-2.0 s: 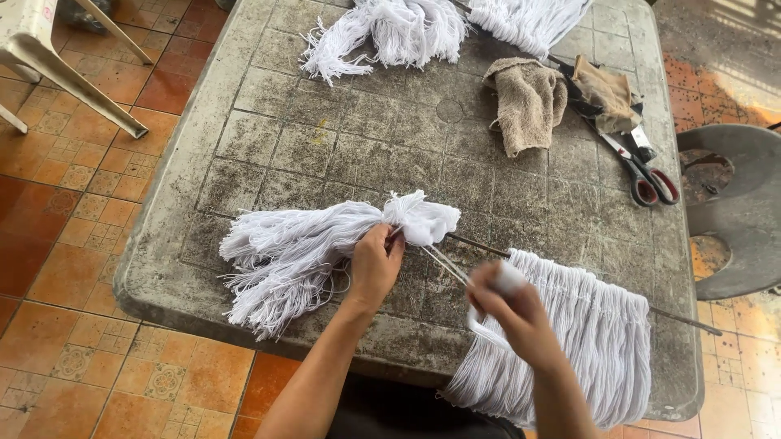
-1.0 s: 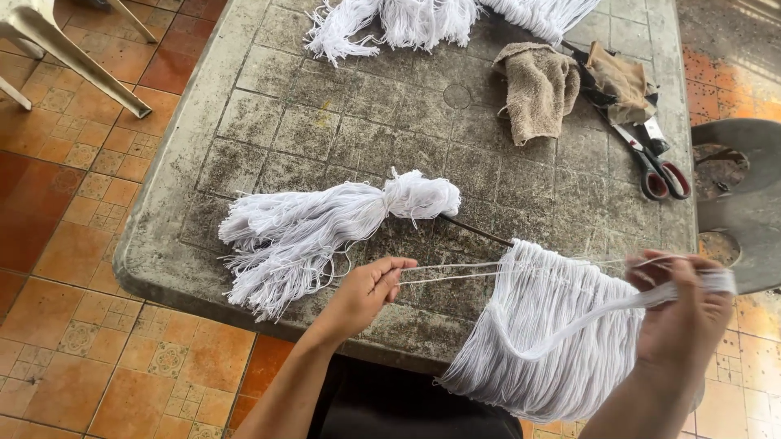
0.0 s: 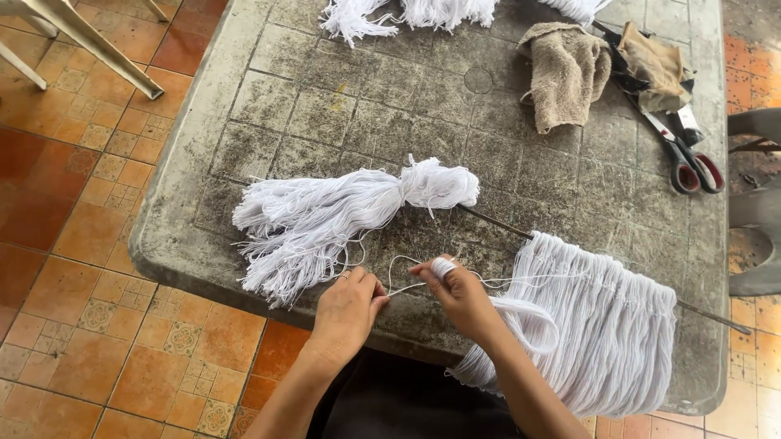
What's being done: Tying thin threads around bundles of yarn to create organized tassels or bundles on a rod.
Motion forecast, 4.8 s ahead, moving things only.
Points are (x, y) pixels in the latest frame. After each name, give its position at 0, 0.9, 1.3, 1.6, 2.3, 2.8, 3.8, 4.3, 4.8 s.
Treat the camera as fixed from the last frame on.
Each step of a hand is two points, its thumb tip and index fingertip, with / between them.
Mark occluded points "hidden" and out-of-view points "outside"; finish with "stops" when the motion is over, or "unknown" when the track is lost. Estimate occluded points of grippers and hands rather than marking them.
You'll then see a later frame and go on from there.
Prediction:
small bunch of looped white threads: (512, 307) (487, 279) (603, 254) (600, 247) (511, 304) (545, 289) (519, 280) (500, 274) (514, 280)
thin white thread: (409, 283) (450, 271) (484, 252) (464, 247) (444, 286) (453, 293) (477, 295) (464, 288) (460, 277)
left hand: (387, 301)/(375, 300) (445, 269)/(446, 270) (425, 276)/(437, 286) (389, 242)/(387, 243) (473, 306)/(480, 302) (477, 301)/(484, 291) (483, 291)/(488, 277) (458, 280)/(452, 278) (443, 271)/(434, 269)
right hand: (421, 281)/(415, 285) (446, 284)/(445, 287) (555, 234)/(565, 244) (567, 253)/(572, 251) (458, 324)/(455, 304) (491, 299)/(489, 293) (493, 283)/(505, 316) (476, 279)/(483, 309) (476, 282)/(469, 289)

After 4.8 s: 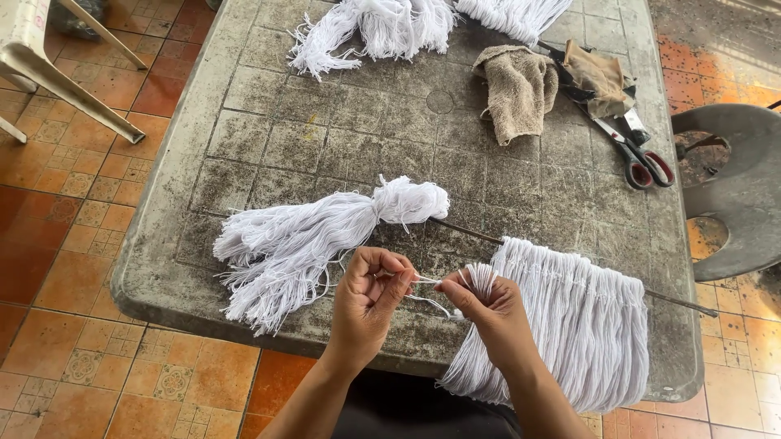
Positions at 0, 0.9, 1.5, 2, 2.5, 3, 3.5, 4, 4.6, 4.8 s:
small bunch of looped white threads: (480, 282) (486, 290) (456, 300) (481, 294) (502, 289) (479, 290) (494, 286) (521, 297) (567, 312) (571, 311)
thin white thread: hidden hidden hidden hidden hidden hidden (429, 265) (455, 310) (465, 276) (457, 278)
left hand: (408, 279)/(399, 278) (423, 302)/(418, 295) (431, 277)/(427, 271) (454, 298)/(444, 294) (444, 292)/(451, 310) (426, 249)/(423, 252) (392, 237)/(403, 229) (439, 260)/(461, 242) (389, 298)/(397, 309) (362, 286)/(364, 281)
right hand: (444, 287)/(439, 295) (435, 299)/(443, 294) (456, 298)/(454, 299) (505, 268)/(465, 250) (621, 248)/(607, 247) (478, 257)/(461, 251) (462, 305)/(467, 312) (475, 310)/(476, 308) (582, 254)/(579, 233) (589, 248)/(592, 233)

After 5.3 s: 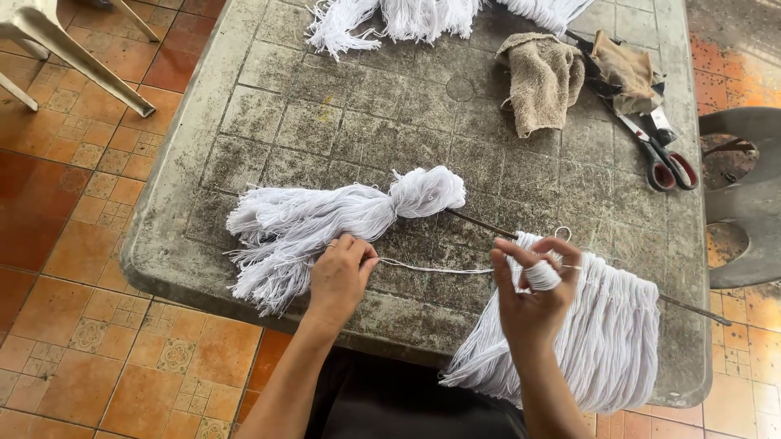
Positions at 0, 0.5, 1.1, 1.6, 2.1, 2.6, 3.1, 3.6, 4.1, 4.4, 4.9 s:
small bunch of looped white threads: (541, 276) (493, 285) (545, 274) (516, 269) (508, 268) (527, 285) (524, 279) (508, 267) (505, 277) (488, 292) (481, 301)
thin white thread: (451, 270) (504, 256) (477, 259) (458, 269) (455, 280) (429, 292) (467, 280) (470, 275) (452, 277) (448, 281) hidden
left hand: (378, 267)/(372, 259) (440, 278)/(458, 235) (444, 272)/(441, 266) (433, 270)/(428, 263) (450, 312)/(450, 316) (465, 298)/(470, 284) (463, 284)/(456, 285) (465, 280)/(465, 275) (435, 263)/(435, 272) (474, 312)/(465, 309) (458, 275)/(446, 231)
right hand: (494, 255)/(494, 243) (446, 290)/(445, 275) (496, 290)/(500, 252) (471, 281)/(474, 276) (452, 281)/(451, 275) (471, 299)/(474, 293) (473, 291)/(473, 286) (483, 271)/(472, 283) (471, 281)/(472, 291) (502, 271)/(464, 270) (511, 269)/(493, 285)

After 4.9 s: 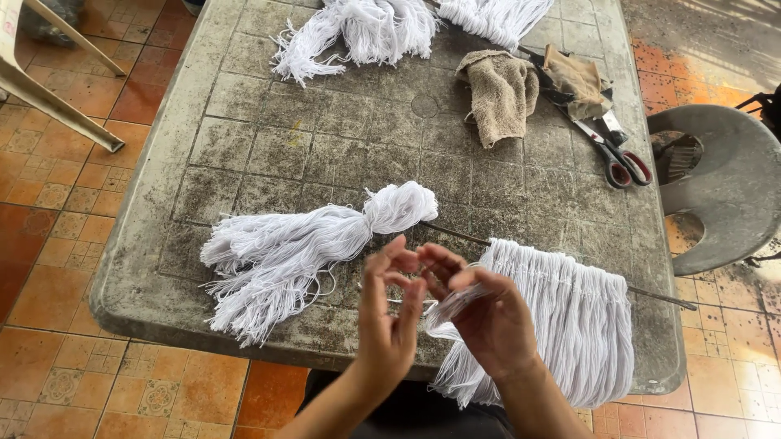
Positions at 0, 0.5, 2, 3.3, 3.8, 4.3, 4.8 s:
knotted white yarn bundle: (305, 250) (305, 250) (305, 250) (305, 250) (305, 250) (261, 249) (320, 258)
metal rod with hanging white yarn: (558, 316) (558, 316) (546, 317) (541, 315) (541, 311) stops
small bunch of looped white threads: (449, 309) (423, 295) (414, 279) (437, 299) hidden hidden hidden
left hand: (425, 285)/(410, 243) (402, 306)/(405, 327) (419, 243)/(410, 231) (485, 281)/(478, 265) (445, 323)/(430, 315) (324, 206)/(306, 187) (390, 262)/(397, 229)
right hand: (475, 275)/(458, 291) (488, 287)/(474, 288) (527, 276)/(526, 258) (514, 257)/(509, 244) (513, 253)/(507, 230) (430, 294)/(421, 276) (419, 370)/(418, 366)

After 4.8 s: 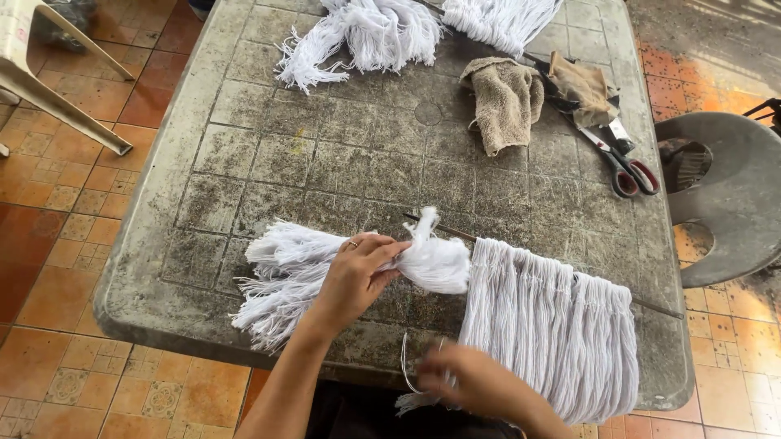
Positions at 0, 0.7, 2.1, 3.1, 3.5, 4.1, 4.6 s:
knotted white yarn bundle: (323, 268) (345, 269) (345, 269) (335, 272) (306, 260) (311, 256) (311, 256)
thin white thread: hidden hidden hidden hidden (459, 302) (499, 316) (473, 296)
left hand: (393, 273)/(401, 240) (442, 356)/(454, 325) (523, 251)/(535, 241) (411, 288)/(415, 264) (377, 243)/(383, 219) (480, 322)/(507, 317) (361, 288)/(364, 274)
right hand: (423, 384)/(422, 379) (533, 267)/(521, 246) (628, 294)/(618, 281) (438, 268)/(442, 268) (540, 365)/(539, 380) (530, 290)/(521, 274) (574, 270)/(576, 259)

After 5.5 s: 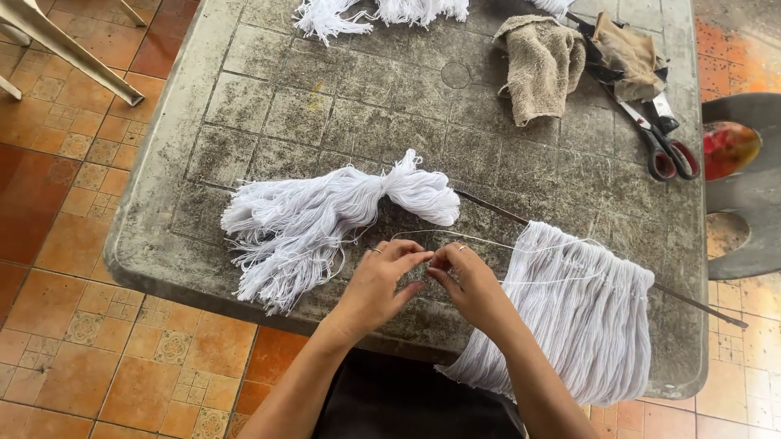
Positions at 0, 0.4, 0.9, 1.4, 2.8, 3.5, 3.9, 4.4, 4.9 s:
thin white thread: (470, 254) (472, 255) (456, 239) (466, 254) (460, 249) (482, 282) (454, 292) (494, 277) (490, 266)
left hand: (423, 276)/(425, 266) (398, 273)/(390, 266) (418, 253)/(419, 260) (440, 254)/(443, 255) (394, 241)/(395, 233) (485, 302)/(494, 303) (491, 287)/(493, 277) (492, 281)/(485, 281) (490, 273)/(489, 270)
right hand: (428, 275)/(433, 273) (418, 260)/(419, 251) (445, 241)/(436, 242) (436, 275)/(432, 260) (537, 295)/(534, 270) (484, 281)/(481, 268) (495, 294)/(496, 283) (495, 276)/(498, 267) (506, 266)/(486, 275)

